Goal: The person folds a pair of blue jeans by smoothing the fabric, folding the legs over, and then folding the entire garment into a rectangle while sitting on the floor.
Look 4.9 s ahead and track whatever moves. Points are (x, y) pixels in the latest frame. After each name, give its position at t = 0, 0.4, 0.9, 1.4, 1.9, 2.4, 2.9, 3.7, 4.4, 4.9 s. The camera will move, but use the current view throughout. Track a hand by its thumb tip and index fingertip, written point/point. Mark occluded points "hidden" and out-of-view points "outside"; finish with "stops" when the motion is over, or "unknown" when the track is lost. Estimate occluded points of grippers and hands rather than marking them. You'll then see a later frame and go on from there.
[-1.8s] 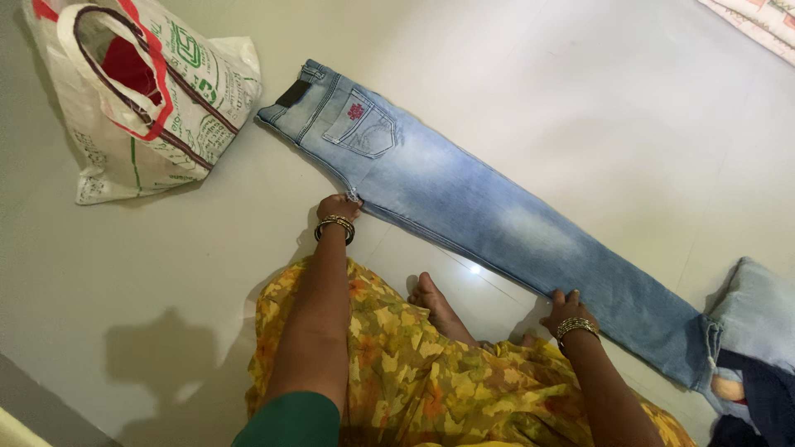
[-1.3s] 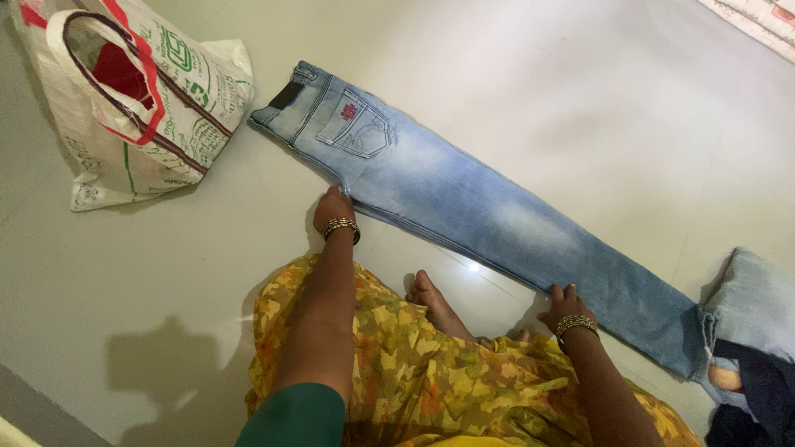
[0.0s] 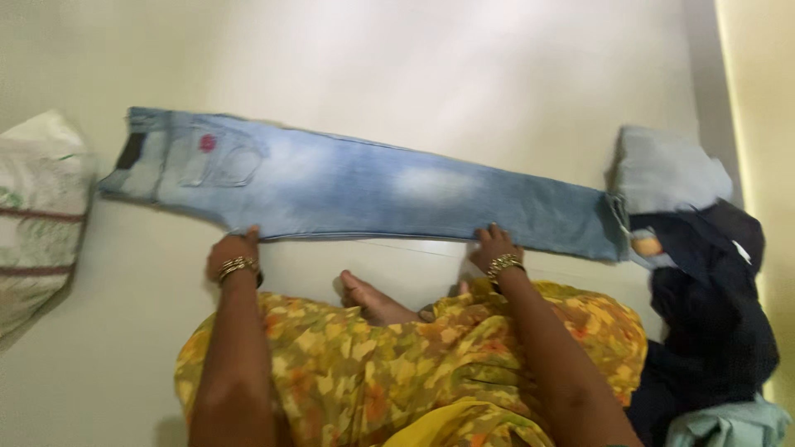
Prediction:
blue jeans: (366, 189) (361, 193) (361, 193) (361, 193) (361, 193) (361, 193) (367, 186) (395, 191) (354, 210) (361, 201)
left hand: (258, 225)/(242, 246) (392, 236)/(383, 206) (367, 196)/(347, 171) (395, 178)/(380, 152) (427, 203)/(418, 173) (405, 203)/(394, 177) (399, 205)/(388, 179) (441, 213)/(433, 190) (471, 183)/(460, 182) (467, 199)/(456, 174)
right hand: (472, 256)/(477, 233) (428, 248)/(432, 223) (508, 211)/(528, 190) (500, 189)/(510, 169) (506, 211)/(516, 188) (575, 230)/(588, 220) (610, 240)/(625, 254) (645, 185)/(628, 190) (471, 213)/(474, 204) (526, 222)/(529, 214)

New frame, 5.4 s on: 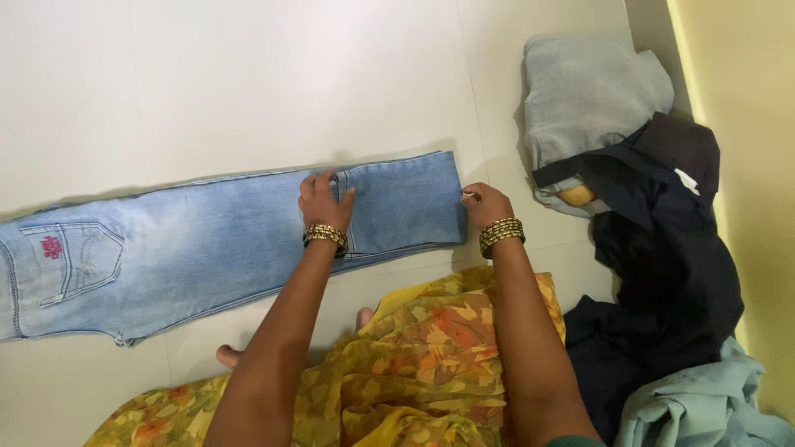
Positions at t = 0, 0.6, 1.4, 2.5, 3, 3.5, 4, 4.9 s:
blue jeans: (236, 241) (242, 240) (238, 238) (244, 239) (245, 244) (245, 244) (245, 244) (253, 232)
left hand: (352, 194)/(328, 171) (357, 185)/(346, 179) (362, 218)/(334, 187) (358, 198)/(338, 173) (368, 231)/(366, 199) (366, 228)/(368, 199) (368, 232)/(370, 202) (418, 164)/(405, 152)
right hand: (463, 198)/(465, 191) (456, 201)/(463, 190) (454, 205)/(465, 187) (460, 178)/(467, 167) (393, 202)/(405, 165) (424, 200)/(449, 172) (399, 235)/(411, 201) (357, 214)/(357, 201)

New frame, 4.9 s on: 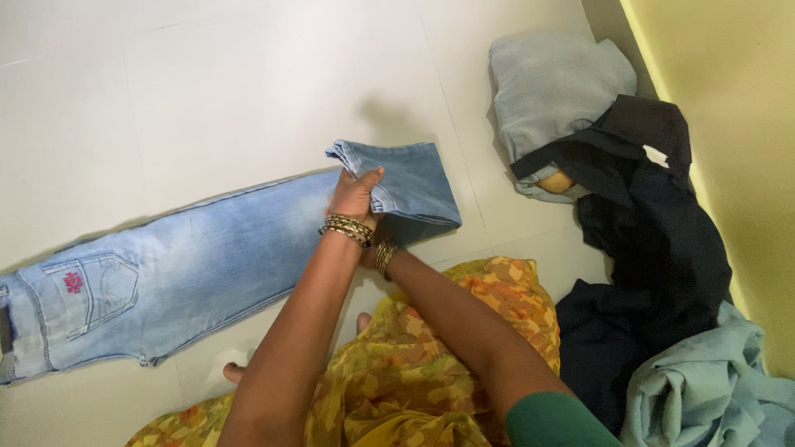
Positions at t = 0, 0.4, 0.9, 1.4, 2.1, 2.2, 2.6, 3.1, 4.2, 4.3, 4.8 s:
left hand: (379, 170)/(369, 162) (366, 178)/(360, 158) (345, 215)/(337, 194) (344, 219)/(335, 201) (328, 222)/(306, 204) (328, 219)/(304, 198) (366, 211)/(351, 185) (339, 240)/(331, 211) (334, 238)/(325, 211) stops
right hand: (337, 226)/(338, 215) (391, 182)/(403, 168) (397, 181)/(410, 169) (383, 190)/(396, 177) (381, 248)/(393, 243) (400, 217)/(409, 223) (358, 221)/(358, 188) (388, 191)/(409, 160) (328, 228)/(330, 196) (343, 210)/(346, 179) (446, 184)/(456, 156)

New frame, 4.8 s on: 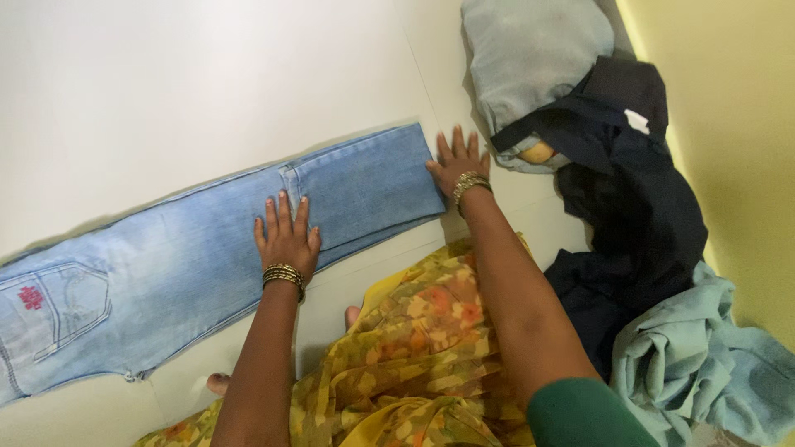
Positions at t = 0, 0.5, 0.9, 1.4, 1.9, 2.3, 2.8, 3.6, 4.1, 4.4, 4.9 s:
blue jeans: (209, 261) (216, 255) (211, 252) (210, 254) (202, 258) (187, 265) (161, 271) (137, 287) stops
left hand: (314, 229)/(303, 198) (333, 246)/(321, 222) (327, 227)/(304, 217) (337, 224)/(317, 218) (345, 216)/(330, 221) (328, 209)/(323, 216) (218, 232)/(212, 238) (283, 229)/(263, 205) (249, 241)/(216, 221) (243, 246)/(212, 229) (242, 250)/(212, 232)
right hand: (430, 166)/(439, 135) (437, 218)/(451, 200) (438, 208)/(449, 193) (450, 186)/(451, 180) (452, 198)/(460, 179) (452, 195)/(453, 171) (449, 195)/(448, 167) (292, 233)/(288, 200) (350, 182)/(362, 145) (317, 236)/(319, 198) (380, 188)/(397, 159)

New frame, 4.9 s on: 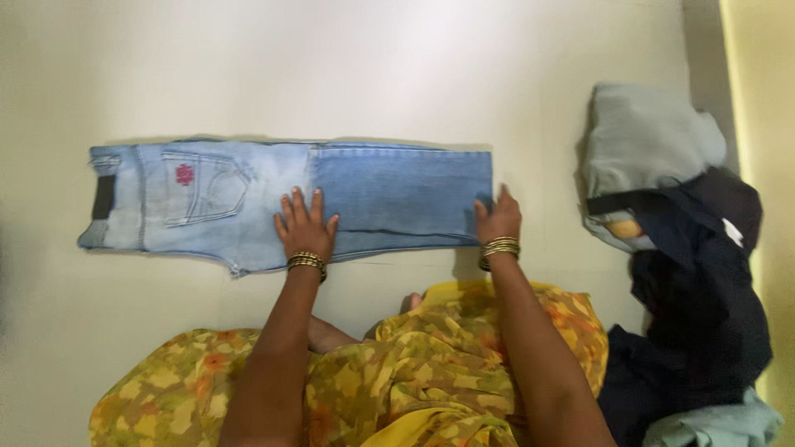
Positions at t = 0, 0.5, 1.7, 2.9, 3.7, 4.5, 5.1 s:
blue jeans: (293, 201) (318, 188) (330, 206) (334, 208) (351, 198) (376, 190) (347, 192)
left hand: (337, 215)/(316, 189) (358, 206)/(339, 179) (376, 188)/(372, 161) (390, 224)/(369, 191) (400, 211)/(381, 209) (355, 223)/(341, 204) (225, 190)/(221, 179)
right hand: (473, 206)/(498, 186) (502, 195)/(531, 166) (482, 162)/(503, 132) (495, 219)/(510, 196) (557, 221)/(557, 213) (558, 225)/(565, 218) (463, 142)/(474, 122)

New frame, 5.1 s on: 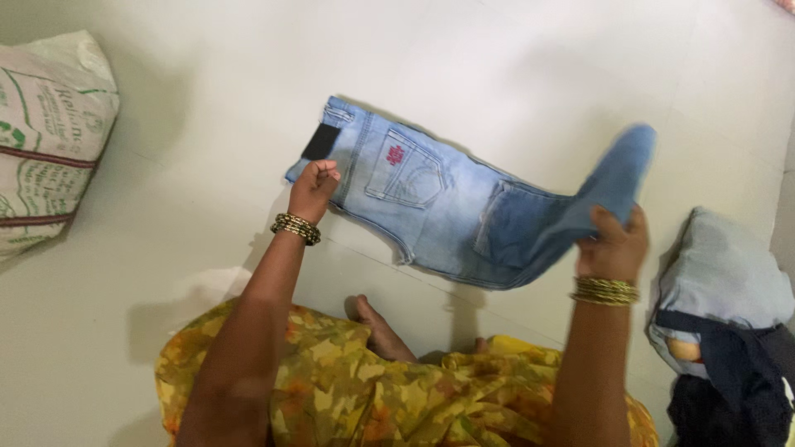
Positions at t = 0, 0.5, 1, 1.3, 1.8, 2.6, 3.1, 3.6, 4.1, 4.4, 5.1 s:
blue jeans: (460, 217) (380, 174) (381, 167) (422, 184) (507, 224) (507, 224) (507, 224) (507, 224) (507, 224) (507, 224) (510, 217)
left hand: (337, 177)/(334, 166) (290, 147)/(302, 151) (298, 166)/(275, 139) (342, 194)/(323, 158) (446, 242)/(442, 202) (482, 214)/(463, 167) (487, 232)/(480, 195) (478, 230)/(468, 196) (499, 262)/(495, 231) (502, 286)/(507, 260) (508, 284)/(510, 283)
right hand: (593, 207)/(609, 191) (303, 177)/(314, 147) (393, 229)/(387, 195) (441, 243)/(433, 214) (498, 274)/(508, 256) (535, 210)/(561, 192) (511, 227)/(537, 210) (531, 263)/(550, 246) (503, 261)/(518, 236) (536, 272)/(550, 248) (527, 283)/(530, 271)

